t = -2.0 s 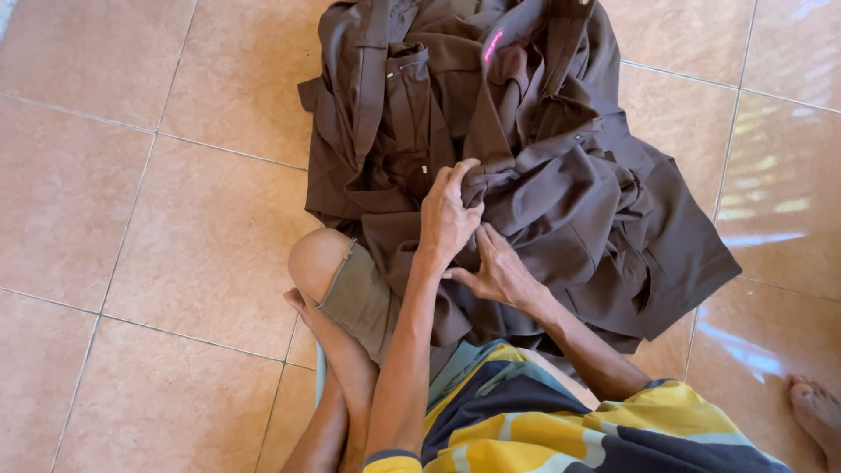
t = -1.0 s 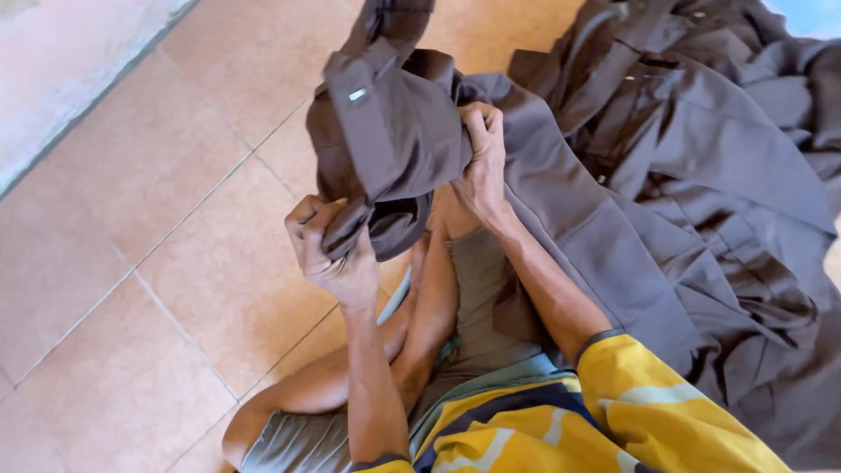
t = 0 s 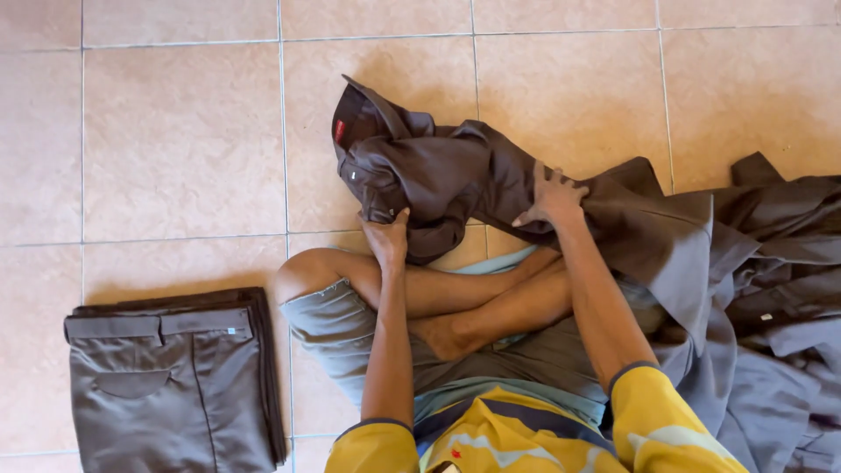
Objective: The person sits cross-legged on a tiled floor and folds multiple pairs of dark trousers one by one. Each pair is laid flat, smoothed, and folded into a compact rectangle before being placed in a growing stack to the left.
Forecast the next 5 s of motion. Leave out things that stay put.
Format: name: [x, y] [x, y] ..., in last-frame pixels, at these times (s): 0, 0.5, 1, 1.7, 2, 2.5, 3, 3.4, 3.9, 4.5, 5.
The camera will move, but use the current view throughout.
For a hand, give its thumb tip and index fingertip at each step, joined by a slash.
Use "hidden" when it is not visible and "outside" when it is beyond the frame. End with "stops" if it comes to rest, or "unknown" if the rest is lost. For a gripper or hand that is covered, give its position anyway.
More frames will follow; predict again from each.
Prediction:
dark brown trousers: [453, 171] [426, 162] [452, 162] [503, 165] [470, 170] [435, 177] [444, 181] [444, 179] [443, 178] [441, 178] [427, 186]
left hand: [402, 211]/[378, 206] [393, 206]/[394, 206] [394, 179]/[382, 169] [497, 198]/[487, 153] [433, 228]/[433, 196] [440, 193]/[428, 166] [451, 211]/[432, 186] [479, 232]/[456, 193] [489, 244]/[463, 196] [477, 230]/[473, 214] [352, 194]/[363, 200]
right hand: [518, 225]/[537, 163] [436, 188]/[425, 164] [459, 232]/[465, 211] [490, 252]/[492, 235] [505, 213]/[529, 181] [481, 205]/[487, 209] [493, 210]/[495, 206] [495, 218]/[504, 218] [488, 235]/[486, 224] [483, 223]/[484, 205] [499, 213]/[506, 198]

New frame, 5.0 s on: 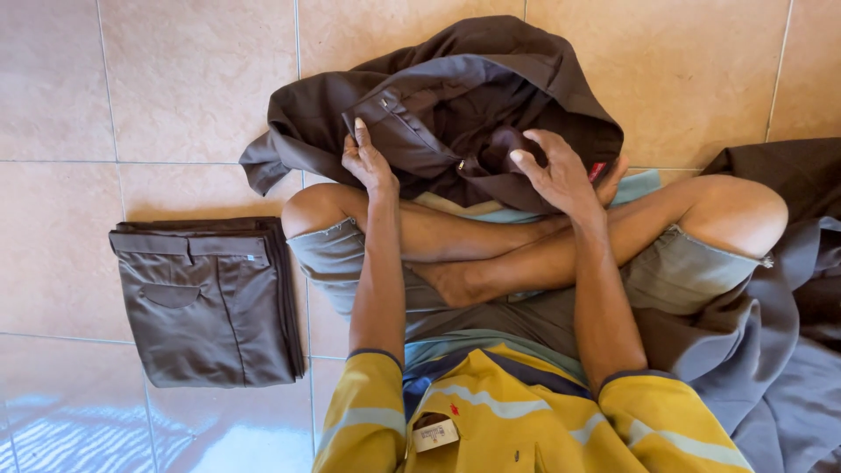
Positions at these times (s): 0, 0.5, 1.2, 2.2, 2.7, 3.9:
dark brown trousers: [440, 116] [441, 111] [489, 106] [439, 104] [502, 72] [551, 62]
left hand: [358, 122]/[371, 129] [352, 122]/[361, 123] [567, 123]/[581, 115] [469, 98]/[452, 91] [402, 96]/[379, 95] [354, 129]/[333, 132]
right hand: [517, 153]/[531, 134] [543, 196]/[553, 185] [582, 144]/[585, 133] [389, 155]/[396, 136] [588, 110]/[588, 104] [620, 127]/[620, 134]

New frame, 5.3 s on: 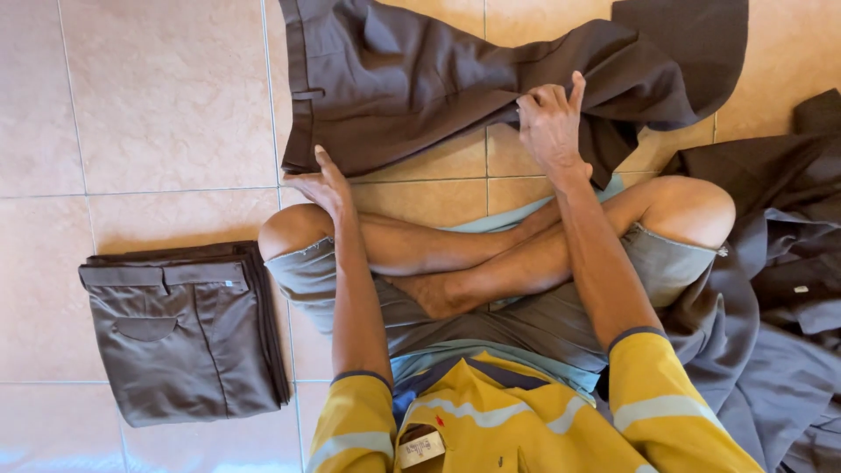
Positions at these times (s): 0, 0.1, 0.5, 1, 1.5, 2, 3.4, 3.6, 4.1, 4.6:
dark brown trousers: [506, 85] [504, 87] [522, 94] [445, 128] [445, 53] [455, 104] [419, 113] [418, 114] [427, 110] [415, 113]
left hand: [316, 153]/[293, 169] [340, 142]/[288, 156] [466, 120]/[477, 102] [282, 135]/[285, 112] [276, 83]/[276, 50] [340, 188]/[346, 178] [365, 166]/[331, 135] [363, 173]/[330, 139] [376, 172]/[338, 126] [380, 165]/[338, 123]
right hand: [535, 109]/[526, 113] [534, 111]/[523, 115] [505, 116]/[504, 119] [516, 117]/[527, 123] [655, 36]/[636, 2] [556, 133]/[558, 138] [571, 125]/[602, 108] [585, 135]/[617, 108] [630, 80]/[655, 61] [592, 117]/[628, 101]

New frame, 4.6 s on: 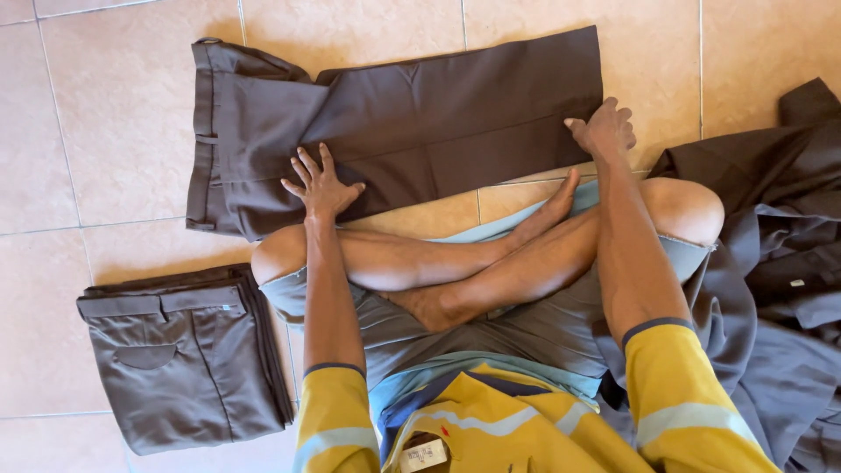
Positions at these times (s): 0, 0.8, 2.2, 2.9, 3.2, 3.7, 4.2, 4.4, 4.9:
dark brown trousers: [397, 131] [371, 129] [364, 132] [361, 127] [365, 134] [356, 133] [345, 133] [323, 138] [380, 131]
left hand: [365, 185]/[321, 146] [354, 170]/[330, 144] [370, 176]/[356, 146] [370, 178]/[362, 151] [367, 175]/[363, 154] [504, 144]/[497, 140] [445, 146]/[433, 142] [377, 176]/[365, 173] [497, 162]/[487, 156]
right hand: [574, 126]/[610, 108] [552, 124]/[580, 115] [517, 131]/[527, 112] [552, 130]/[573, 96] [529, 123]/[555, 105] [541, 111]/[549, 104] [524, 108]/[532, 115] [481, 134]/[491, 138] [569, 127]/[586, 123]

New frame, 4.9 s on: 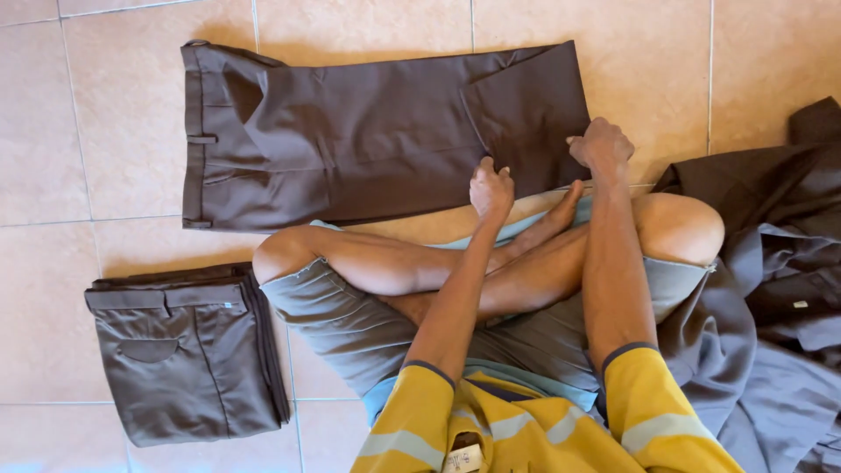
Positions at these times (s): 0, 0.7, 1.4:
dark brown trousers: [388, 135] [387, 129] [407, 131]
left hand: [501, 170]/[492, 163] [405, 173]/[394, 169] [413, 166]/[408, 164]
right hand: [574, 137]/[592, 135] [559, 106]/[570, 109] [572, 120]/[597, 118]

